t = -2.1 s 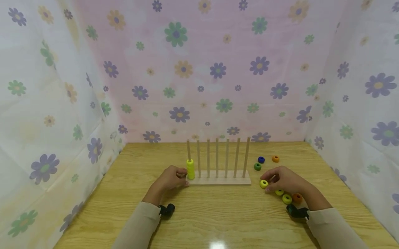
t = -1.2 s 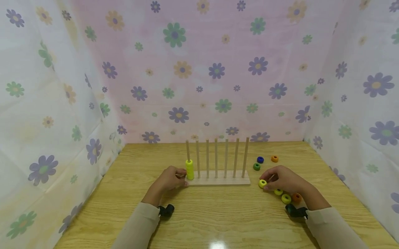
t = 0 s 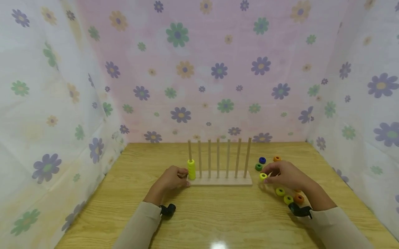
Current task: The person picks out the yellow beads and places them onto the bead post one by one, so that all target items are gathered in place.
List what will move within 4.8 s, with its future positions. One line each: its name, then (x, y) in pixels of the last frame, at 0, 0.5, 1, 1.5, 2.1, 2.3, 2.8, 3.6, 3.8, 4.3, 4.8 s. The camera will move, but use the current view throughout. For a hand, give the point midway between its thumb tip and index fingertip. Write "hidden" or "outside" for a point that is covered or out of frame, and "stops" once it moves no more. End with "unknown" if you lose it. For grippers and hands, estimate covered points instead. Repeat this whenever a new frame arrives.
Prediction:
yellow bead: (263, 177) (264, 169) (260, 161) (255, 156) (251, 150) (250, 148) (244, 146) (234, 143) (231, 142) (226, 139) (219, 139)
right hand: (267, 178) (268, 171) (263, 164) (258, 157) (255, 152) (254, 151) (248, 147) (238, 144) (235, 143) (230, 141) (222, 140)

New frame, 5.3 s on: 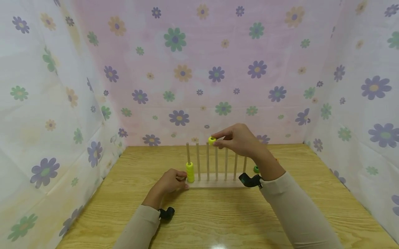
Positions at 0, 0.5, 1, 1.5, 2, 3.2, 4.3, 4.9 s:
yellow bead: (212, 140) (207, 141) (201, 142) (195, 142) (189, 141) (186, 140) (186, 143) (186, 143)
right hand: (216, 142) (211, 142) (205, 143) (199, 143) (194, 143) stops

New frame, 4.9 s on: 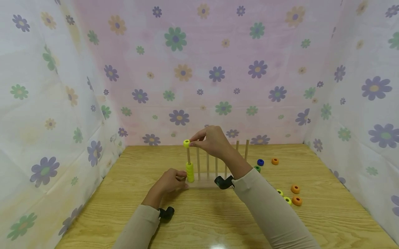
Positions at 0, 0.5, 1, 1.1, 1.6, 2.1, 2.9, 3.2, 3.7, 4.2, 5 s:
yellow bead: (186, 143) (187, 144) (189, 161) stops
right hand: (192, 144) (193, 144) (194, 144) (195, 144) (202, 143) (214, 147) (236, 156) (244, 161) (261, 170) (278, 184) (281, 192)

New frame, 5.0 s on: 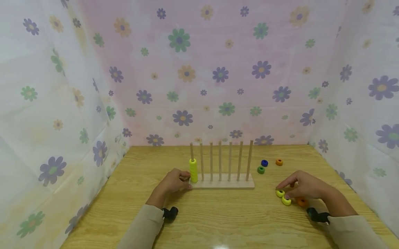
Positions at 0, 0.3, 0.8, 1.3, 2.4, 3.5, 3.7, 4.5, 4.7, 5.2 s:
yellow bead: (280, 193) (276, 191) (275, 190) (274, 190) (272, 182) (263, 170) (263, 169) (260, 162) (259, 161) (255, 157)
right hand: (285, 193) (281, 191) (280, 189) (278, 190) (276, 183) (267, 172) (267, 170) (264, 165) (263, 164) (259, 160)

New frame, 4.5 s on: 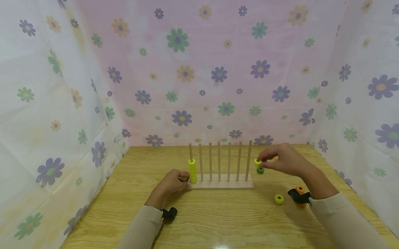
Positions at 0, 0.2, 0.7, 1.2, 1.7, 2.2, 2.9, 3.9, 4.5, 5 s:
yellow bead: (258, 163) (258, 161) (254, 158) (247, 154) (237, 151) (226, 148) (215, 146) (200, 144) (192, 142) (189, 142)
right hand: (263, 165) (262, 164) (258, 160) (251, 157) (243, 154) (231, 151) (220, 149) (206, 147) (197, 145) (193, 144)

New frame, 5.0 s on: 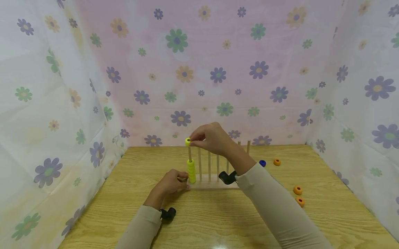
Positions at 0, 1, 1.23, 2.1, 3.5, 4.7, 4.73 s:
yellow bead: (188, 142) (190, 158) stops
right hand: (193, 144) (193, 144) (195, 144) (210, 148) (236, 161) (262, 179) (264, 180)

